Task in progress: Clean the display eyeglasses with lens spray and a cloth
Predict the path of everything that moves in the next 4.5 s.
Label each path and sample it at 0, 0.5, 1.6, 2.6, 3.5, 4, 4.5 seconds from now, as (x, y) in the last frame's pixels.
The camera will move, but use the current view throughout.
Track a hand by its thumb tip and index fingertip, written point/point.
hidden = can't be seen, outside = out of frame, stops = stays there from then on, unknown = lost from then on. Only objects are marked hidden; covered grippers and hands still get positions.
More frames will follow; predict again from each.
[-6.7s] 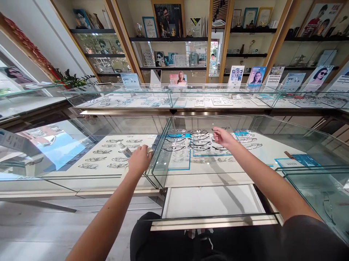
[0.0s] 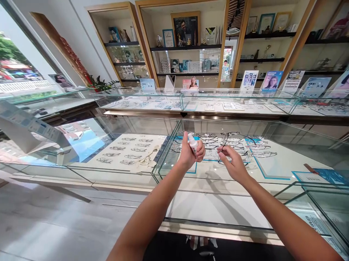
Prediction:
thin black-framed eyeglasses: (225, 146) (215, 154) (219, 153) (221, 153) (220, 152) (219, 152) (222, 150)
small white lens spray bottle: (193, 144) (195, 148) (204, 155) (145, 141) (126, 151) stops
beige cleaning cloth: (145, 161) (145, 161) (145, 161) (145, 161) (145, 161) (132, 169) (134, 163)
left hand: (185, 130)/(196, 150) (190, 135)/(197, 156) (211, 152)/(205, 162) (150, 140)/(152, 141) (130, 158)/(120, 157) (133, 167)/(128, 169) (138, 146)/(140, 147)
right hand: (220, 153)/(217, 150) (214, 159)/(210, 161) (221, 153)/(214, 152) (221, 154)/(215, 155) (220, 155)/(215, 156) (220, 155)/(213, 156) (221, 153)/(215, 154)

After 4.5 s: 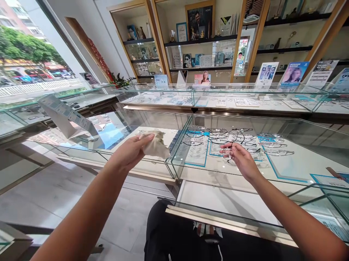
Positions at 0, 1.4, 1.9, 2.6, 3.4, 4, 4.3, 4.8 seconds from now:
thin black-framed eyeglasses: (232, 144) (231, 143) (234, 142) (236, 138) (248, 96) (246, 105) stops
beige cleaning cloth: (156, 145) (223, 160) (227, 159) (230, 153) (239, 120) (235, 126) (240, 130) (239, 126)
left hand: (154, 135)/(156, 136) (226, 146)/(221, 151) (231, 148)/(227, 149) (239, 147)/(234, 155) (246, 108)/(246, 113) (253, 123)/(247, 116) (244, 112)/(248, 118) (251, 117)/(245, 116)
right hand: (232, 147)/(225, 148) (232, 146)/(223, 145) (233, 146)/(225, 141) (235, 143)/(226, 139) (249, 98)/(238, 100) (247, 108)/(243, 111) (249, 109)/(248, 112) (248, 110)/(247, 113)

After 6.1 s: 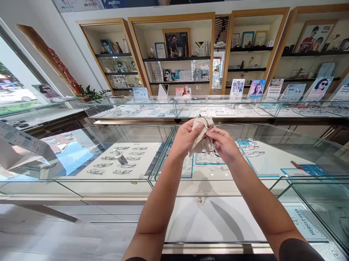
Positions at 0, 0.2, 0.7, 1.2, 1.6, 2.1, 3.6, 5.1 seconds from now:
thin black-framed eyeglasses: (206, 132) (206, 131) (206, 130) (206, 132) (202, 134) (216, 123) (215, 136) (206, 114)
beige cleaning cloth: (201, 133) (201, 132) (202, 133) (201, 133) (200, 139) (193, 139) (205, 166) (205, 166)
left hand: (205, 124)/(206, 124) (207, 123)/(204, 125) (207, 129)/(204, 125) (206, 128)/(204, 122) (195, 117)/(198, 127) (186, 117)/(189, 126) (213, 138)/(209, 119) (201, 121)/(185, 109)
right hand: (206, 133)/(206, 136) (203, 135)/(204, 138) (205, 134)/(205, 137) (207, 131)/(207, 135) (202, 133)/(201, 137) (218, 124)/(219, 126) (220, 133)/(221, 138) (220, 125)/(227, 107)

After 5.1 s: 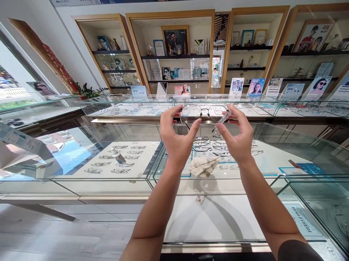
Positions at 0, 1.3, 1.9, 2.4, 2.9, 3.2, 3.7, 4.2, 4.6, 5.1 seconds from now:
left hand: (200, 120)/(184, 107) (203, 121)/(188, 105) (202, 121)/(188, 104) (203, 121)/(191, 109) stops
right hand: (219, 124)/(226, 105) (218, 123)/(224, 107) (220, 123)/(231, 106) (221, 123)/(231, 105) (220, 122)/(229, 105) (220, 123)/(226, 107) (219, 124)/(227, 107) (228, 118)/(227, 110) (231, 114)/(223, 118) (227, 118)/(227, 118)

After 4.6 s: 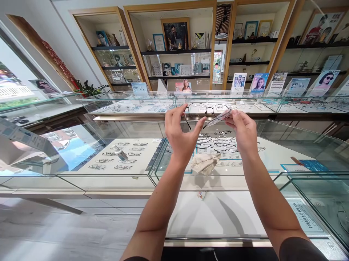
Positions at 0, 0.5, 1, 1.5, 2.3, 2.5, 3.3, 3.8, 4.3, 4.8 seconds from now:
thin black-framed eyeglasses: (209, 110) (208, 111) (210, 113) (212, 113) (211, 115) (213, 119) (211, 126) (193, 131) (186, 139) (203, 147)
beige cleaning cloth: (206, 162) (206, 162) (206, 162) (206, 162) (206, 162) (206, 162) (206, 162) (206, 162) (199, 164) (204, 177)
left hand: (206, 119)/(189, 105) (202, 119)/(190, 105) (205, 119)/(194, 110) (210, 119)/(194, 109) (206, 122)/(192, 107) (210, 127)/(204, 111) (209, 129)/(200, 116) (200, 136)/(198, 137) (184, 141)/(183, 145) (199, 148)/(198, 149)
right hand: (234, 110)/(226, 114) (230, 114)/(229, 115) (233, 112)/(229, 115) (233, 111)/(231, 114) (239, 111)/(233, 105) (225, 120)/(223, 116) (212, 126)/(213, 129) (199, 136)/(194, 138) (203, 164)/(199, 154) (214, 172)/(210, 174)

